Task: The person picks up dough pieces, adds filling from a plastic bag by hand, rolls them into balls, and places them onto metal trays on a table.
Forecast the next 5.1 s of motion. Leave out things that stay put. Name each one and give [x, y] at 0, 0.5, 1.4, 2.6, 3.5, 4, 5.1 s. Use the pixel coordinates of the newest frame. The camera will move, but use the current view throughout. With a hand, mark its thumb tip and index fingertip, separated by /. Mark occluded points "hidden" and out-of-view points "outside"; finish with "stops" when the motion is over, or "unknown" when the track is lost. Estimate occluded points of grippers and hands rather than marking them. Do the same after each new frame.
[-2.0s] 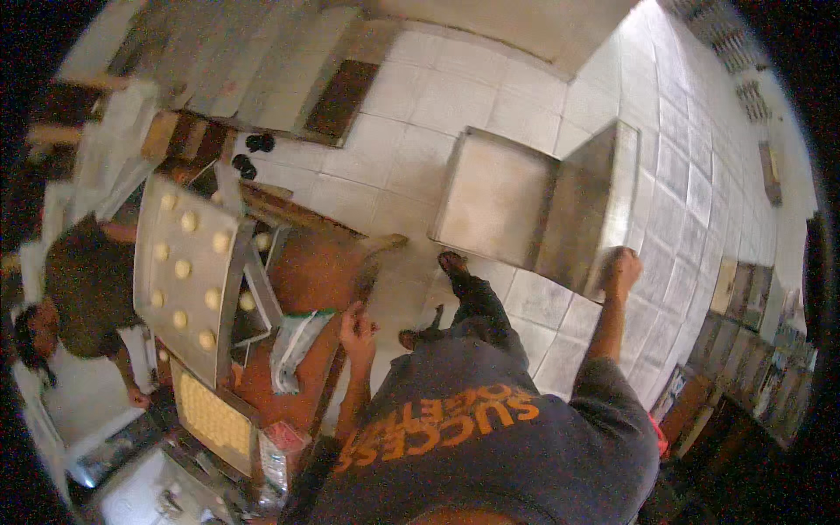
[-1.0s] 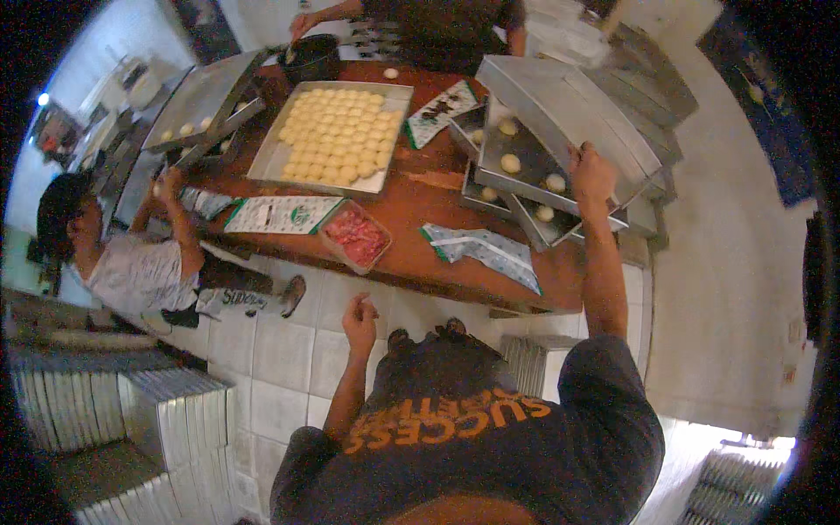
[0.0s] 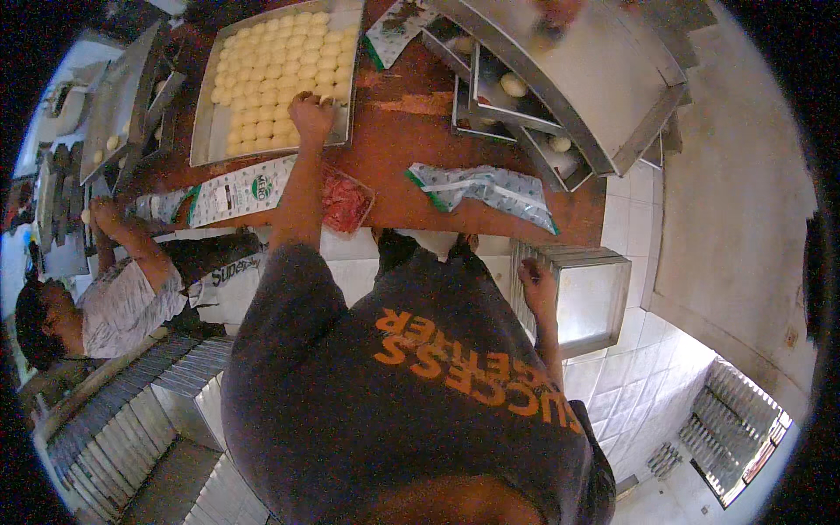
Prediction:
plastic filling bag with green edge: [483, 192] [472, 185] [471, 198] [520, 209] stops
pale dough ball: [322, 102] [422, 198] [416, 164] [435, 148] [439, 175] [411, 185] [409, 137]
left hand: [332, 102]/[315, 100] [418, 207]/[417, 194] [402, 162]/[414, 159] [443, 148]/[436, 139] [433, 170]/[444, 162] [422, 173]/[429, 169] [419, 141]/[424, 130]
right hand: [522, 272]/[526, 265] [471, 196]/[460, 166] [476, 201]/[461, 176] [444, 160]/[445, 143] [451, 187]/[449, 170] [433, 189]/[433, 171] [434, 149]/[431, 131]

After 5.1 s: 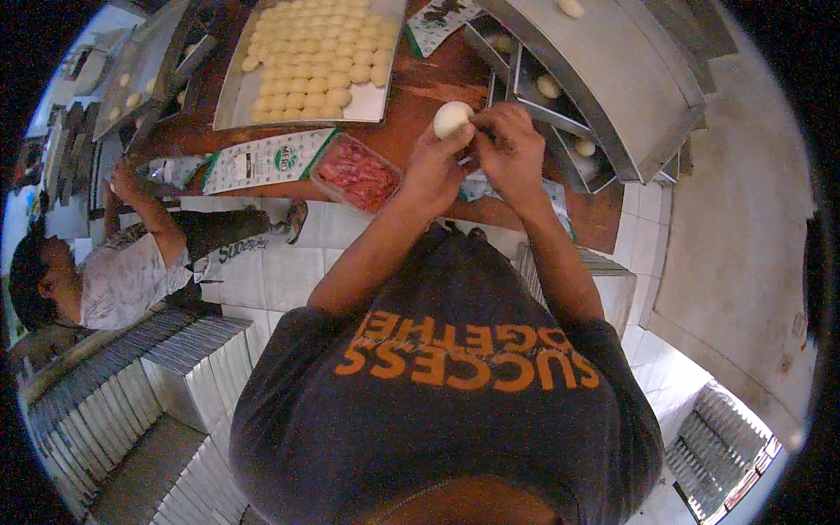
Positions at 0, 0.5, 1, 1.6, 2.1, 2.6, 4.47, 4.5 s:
pale dough ball: [453, 119] [437, 116] [501, 139] [655, 255] [641, 238] [628, 126] stops
left hand: [465, 124]/[467, 115] [451, 120]/[456, 113] [518, 145]/[517, 138] [649, 262]/[667, 259] [648, 244]/[658, 218] [459, 178]/[445, 158] [431, 175]/[429, 172] [430, 169]/[430, 168]
right hand: [476, 134]/[476, 116] [466, 131]/[468, 117] [527, 162]/[536, 145] [672, 246]/[664, 232] [661, 242]/[645, 230] [650, 130]/[652, 109] [492, 183]/[485, 155] [495, 184]/[487, 156]

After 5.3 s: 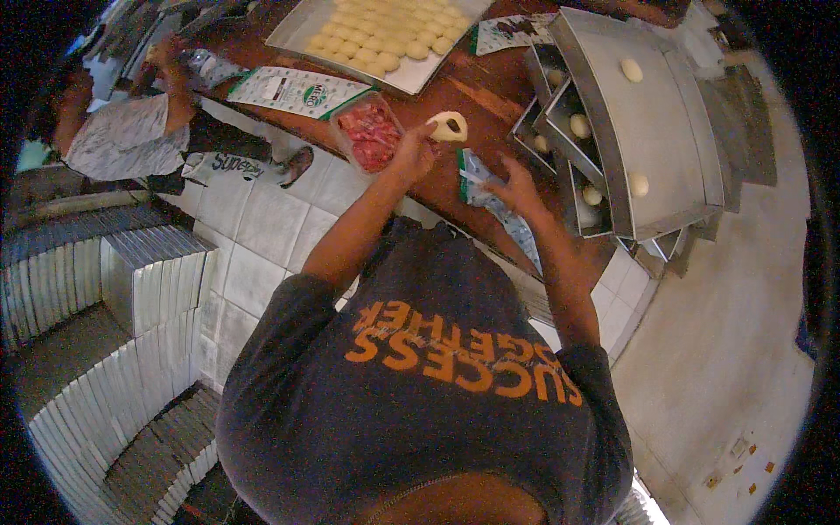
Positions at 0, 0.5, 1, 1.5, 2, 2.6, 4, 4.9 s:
pale dough ball: [448, 127] [490, 118] [491, 127] [463, 129] [458, 127] [471, 117] [567, 222] [626, 292]
left hand: [434, 121]/[446, 120] [467, 122]/[499, 121] [500, 127]/[504, 124] [475, 128]/[481, 126] [473, 129]/[476, 123] [480, 118]/[488, 118] [567, 226]/[567, 224] [620, 292]/[633, 296]
right hand: [486, 178]/[500, 156] [499, 137]/[506, 123] [503, 143]/[508, 127] [479, 140]/[485, 127] [475, 136]/[480, 121] [488, 131]/[492, 120] [572, 245]/[583, 236] [639, 294]/[634, 279]

